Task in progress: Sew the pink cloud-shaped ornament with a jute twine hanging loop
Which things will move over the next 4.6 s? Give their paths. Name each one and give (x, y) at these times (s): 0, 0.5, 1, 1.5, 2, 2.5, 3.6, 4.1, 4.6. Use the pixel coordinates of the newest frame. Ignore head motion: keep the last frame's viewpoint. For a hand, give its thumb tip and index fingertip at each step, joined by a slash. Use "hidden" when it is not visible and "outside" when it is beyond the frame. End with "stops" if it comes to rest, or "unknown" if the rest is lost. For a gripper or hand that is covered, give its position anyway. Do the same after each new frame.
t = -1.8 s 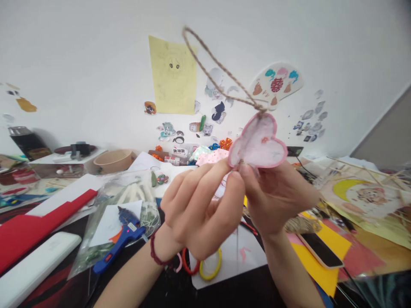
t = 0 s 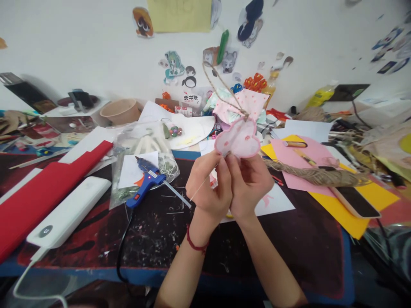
long thin needle: (202, 183) (204, 186) (219, 197) (224, 194) (210, 193) (223, 198) (228, 199) (222, 204) (226, 205)
left hand: (223, 162)/(222, 155) (224, 168)/(224, 158) (227, 165)/(229, 156) (230, 165)/(232, 159) (227, 169)/(228, 158) (227, 166)/(230, 160) (231, 169)/(232, 162) stops

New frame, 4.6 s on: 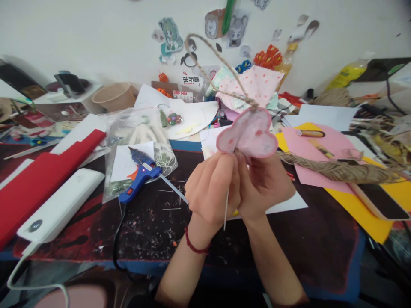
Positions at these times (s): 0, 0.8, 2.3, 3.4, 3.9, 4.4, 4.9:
pink cloud ornament with twine loop: (248, 136) (254, 134) (247, 137) (252, 134) (252, 133) (251, 137) (263, 140)
long thin needle: (227, 208) hidden (227, 211) (218, 211) (221, 216) (226, 218) (231, 220)
right hand: (234, 156)/(239, 151) (241, 153)/(243, 156) (235, 156)/(237, 152) (240, 155)/(240, 152) (242, 155)/(240, 152) (238, 155)/(239, 149) (244, 157)/(243, 153)

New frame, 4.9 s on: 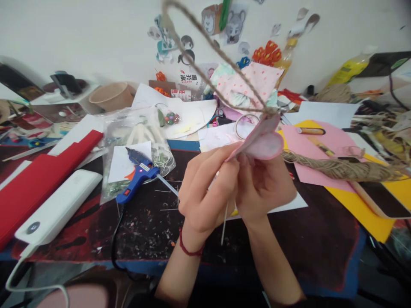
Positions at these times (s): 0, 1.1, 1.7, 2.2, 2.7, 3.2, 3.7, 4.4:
long thin needle: (225, 222) (212, 210) (223, 215) (211, 211) (222, 220) (212, 213) (214, 217) (219, 220)
left hand: (238, 169)/(248, 164) (233, 169)/(249, 159) (230, 163)/(241, 159) (234, 169)/(243, 159) (235, 168)/(254, 160) (233, 170)/(246, 158) (234, 172)/(248, 156) (231, 169)/(240, 163)
right hand: (240, 157)/(239, 153) (237, 156)/(237, 149) (235, 159)/(238, 148) (237, 156)/(237, 150) (236, 156)/(237, 153) (237, 156)/(238, 153) (237, 157)/(239, 152) (232, 160)/(236, 151)

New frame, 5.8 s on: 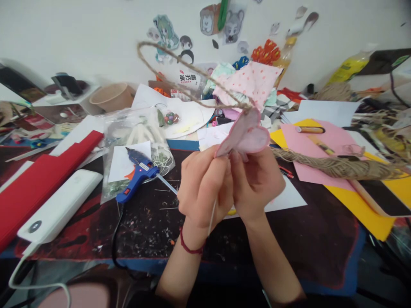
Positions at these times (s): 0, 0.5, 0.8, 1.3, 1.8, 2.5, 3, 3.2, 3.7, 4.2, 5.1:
pink cloud ornament with twine loop: (244, 136) (247, 138) (246, 135) (247, 138) (217, 178) (247, 138) (243, 138) (244, 138) (243, 138) (244, 138) (248, 140)
long thin needle: (212, 216) (224, 218) (205, 200) (184, 179) hidden hidden (180, 187) (181, 187) (181, 190) (182, 196) (216, 220)
left hand: (235, 169)/(240, 158) (231, 167)/(246, 151) (229, 162)/(238, 149) (222, 161)/(225, 148) (208, 171)/(216, 159) (217, 158)/(216, 151) (216, 166)/(221, 157) (218, 165)/(223, 156) (219, 167)/(223, 159) (220, 166)/(223, 160) (232, 170)/(237, 162)
right hand: (231, 155)/(231, 151) (235, 157)/(235, 154) (234, 157)/(238, 147) (232, 158)/(238, 147) (228, 175)/(228, 173) (234, 160)/(238, 152) (233, 159)/(237, 152) (236, 157)/(238, 152) (235, 159)/(239, 151) (236, 158)/(238, 156) (231, 160)/(234, 155)

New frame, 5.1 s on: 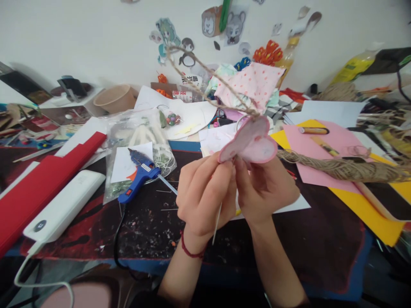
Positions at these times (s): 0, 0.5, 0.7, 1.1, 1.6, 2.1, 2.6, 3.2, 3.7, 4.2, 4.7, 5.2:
long thin needle: (217, 222) (195, 203) (195, 204) (195, 205) (218, 216) (234, 225) (238, 233) (245, 225) (234, 228) (237, 224) (214, 224) (226, 228)
left hand: (233, 172)/(238, 164) (223, 170)/(236, 160) (224, 170)/(234, 160) (224, 170)/(233, 160) (233, 169)/(238, 163) (231, 168)/(239, 165) (233, 169)/(242, 170) (230, 168)/(242, 168) (229, 169)/(241, 168) (229, 166)/(241, 168) (226, 171)/(233, 169) (230, 172)/(236, 169)
right hand: (232, 161)/(235, 157) (234, 159)/(239, 150) (234, 160)/(240, 148) (234, 160)/(242, 148) (233, 161)/(235, 156) (233, 161)/(235, 159) (237, 160)/(240, 157) (234, 161)/(236, 164) (238, 162)/(240, 157) (236, 161)/(238, 156) stops

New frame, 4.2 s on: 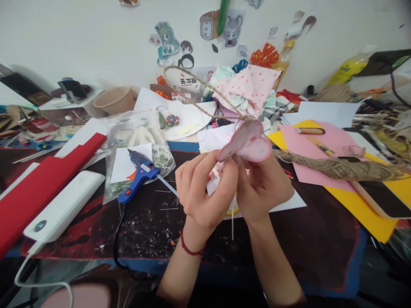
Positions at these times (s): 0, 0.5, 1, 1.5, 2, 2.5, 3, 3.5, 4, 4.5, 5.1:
pink cloud ornament with twine loop: (246, 143) (242, 139) (241, 140) (241, 141) (240, 142) (239, 142) (248, 98) hidden hidden hidden hidden
long thin needle: (232, 221) (210, 220) (222, 224) (219, 223) (213, 222) (218, 217) (146, 162) hidden hidden hidden hidden
left hand: (225, 165)/(237, 167) (223, 170)/(229, 168) (226, 171)/(232, 168) (226, 170)/(231, 167) (225, 171)/(229, 168) (225, 168)/(231, 165) (211, 140)/(216, 121) unknown
right hand: (232, 160)/(234, 155) (233, 158)/(235, 153) (234, 159)/(234, 153) (230, 162)/(233, 151) (232, 161)/(232, 153) (230, 161)/(227, 167) (234, 141)/(233, 131) unknown

